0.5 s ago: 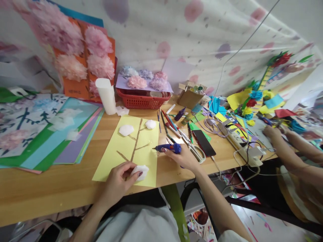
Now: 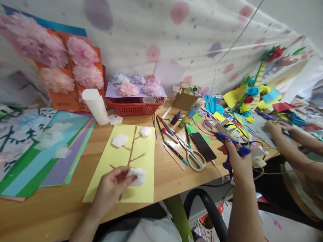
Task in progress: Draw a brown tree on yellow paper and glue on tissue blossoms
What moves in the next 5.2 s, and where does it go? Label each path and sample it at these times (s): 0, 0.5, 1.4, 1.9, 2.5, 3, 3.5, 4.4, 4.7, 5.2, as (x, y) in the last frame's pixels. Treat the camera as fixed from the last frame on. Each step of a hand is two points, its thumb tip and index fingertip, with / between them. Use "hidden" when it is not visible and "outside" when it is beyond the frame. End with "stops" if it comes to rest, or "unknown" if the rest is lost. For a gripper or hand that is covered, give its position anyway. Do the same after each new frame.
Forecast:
blue hot glue gun: (233, 147) (229, 148) (224, 150) stops
white tissue blossom: (136, 176) (145, 152) (146, 150) (146, 151) (146, 152) (146, 152) (146, 152) (146, 152) (146, 152) hidden
left hand: (136, 175)/(134, 170) (150, 150)/(146, 147) (144, 148)/(147, 150) (167, 144)/(168, 133) (164, 132)/(164, 120) (155, 127)/(156, 118) unknown

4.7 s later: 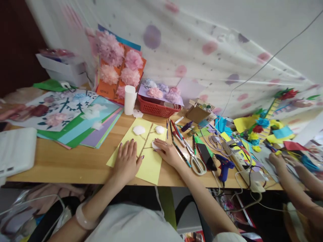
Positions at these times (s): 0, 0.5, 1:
right hand: (156, 149)/(152, 142) (149, 136)/(147, 125) (144, 135)/(145, 121)

